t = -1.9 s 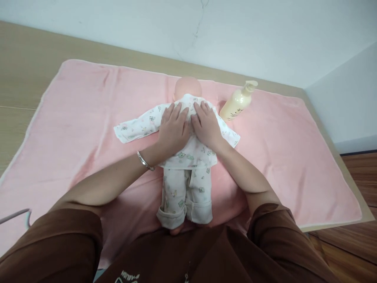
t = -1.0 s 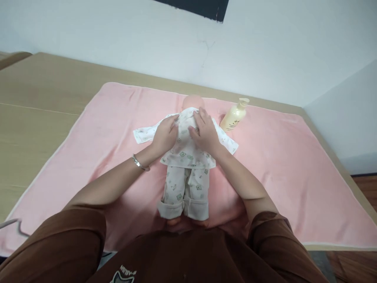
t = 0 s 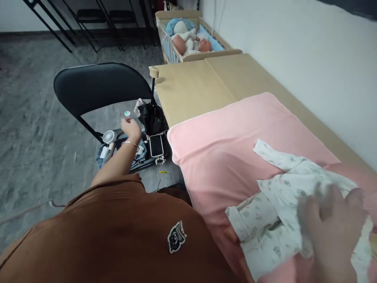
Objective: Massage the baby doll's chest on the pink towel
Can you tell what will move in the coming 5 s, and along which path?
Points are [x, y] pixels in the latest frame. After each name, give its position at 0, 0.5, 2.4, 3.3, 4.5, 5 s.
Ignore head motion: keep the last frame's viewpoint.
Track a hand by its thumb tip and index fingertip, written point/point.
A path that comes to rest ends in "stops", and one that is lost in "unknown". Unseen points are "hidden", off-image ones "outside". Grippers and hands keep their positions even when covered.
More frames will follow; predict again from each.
left hand: [133, 121]/[133, 119] [165, 142]/[151, 136] [197, 83]/[198, 87] outside outside outside

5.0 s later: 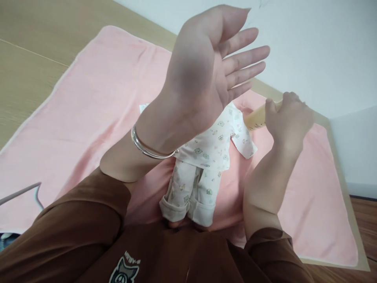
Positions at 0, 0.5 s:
left hand: [219, 25]/[257, 21] [231, 49]/[266, 52]

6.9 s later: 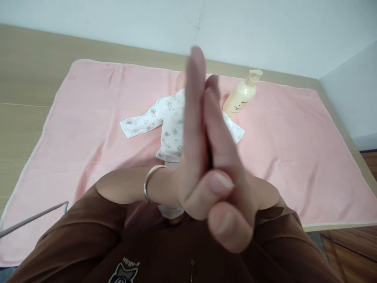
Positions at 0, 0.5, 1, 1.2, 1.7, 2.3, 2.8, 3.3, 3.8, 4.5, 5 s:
baby doll in white patterned pajamas: [177, 140] [177, 140] [177, 140] [187, 144] [187, 143] [189, 144] stops

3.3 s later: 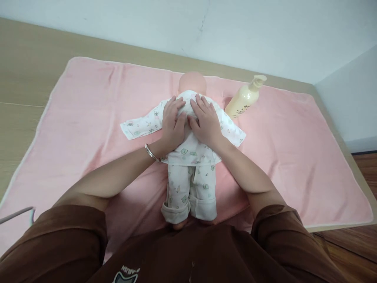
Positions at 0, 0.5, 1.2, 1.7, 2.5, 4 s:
left hand: [183, 114]/[186, 103] [182, 112]/[185, 104] [185, 113]/[187, 103] [190, 118]/[187, 100] [194, 117]/[188, 98] [188, 108]/[187, 98]
right hand: [192, 117]/[189, 100] [186, 125]/[184, 111] [190, 124]/[189, 108] [187, 123]/[185, 109] [192, 113]/[193, 98] [196, 113]/[197, 100]

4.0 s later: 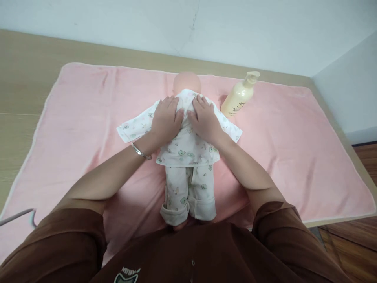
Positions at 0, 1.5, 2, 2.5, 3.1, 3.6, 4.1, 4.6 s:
left hand: [183, 109]/[181, 99] [180, 112]/[178, 99] [179, 107]/[180, 101] [180, 116]/[183, 101] [178, 106]/[182, 102] [182, 110]/[179, 100] [181, 106]/[181, 104] [184, 113]/[184, 100]
right hand: [191, 113]/[192, 100] [186, 127]/[185, 108] [185, 126]/[183, 106] [189, 121]/[189, 104] [187, 126]/[186, 105] [192, 114]/[193, 97] [188, 125]/[186, 106] [187, 121]/[189, 105]

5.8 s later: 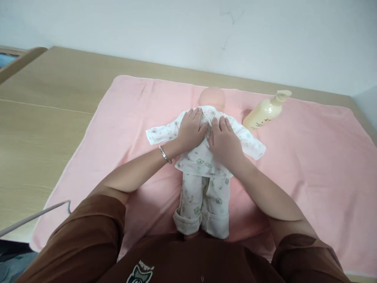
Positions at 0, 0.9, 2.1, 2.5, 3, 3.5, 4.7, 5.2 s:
left hand: [206, 122]/[202, 110] [204, 123]/[206, 113] [204, 120]/[203, 116] [204, 121]/[202, 115] [207, 118]/[204, 112] [207, 125]/[207, 113] [207, 124]/[201, 112] [207, 123]/[202, 118]
right hand: [210, 132]/[213, 118] [209, 132]/[213, 117] [210, 131]/[211, 118] [211, 128]/[215, 115] [213, 126]/[212, 111] [213, 127]/[215, 112] [213, 130]/[220, 124] [213, 127]/[214, 131]

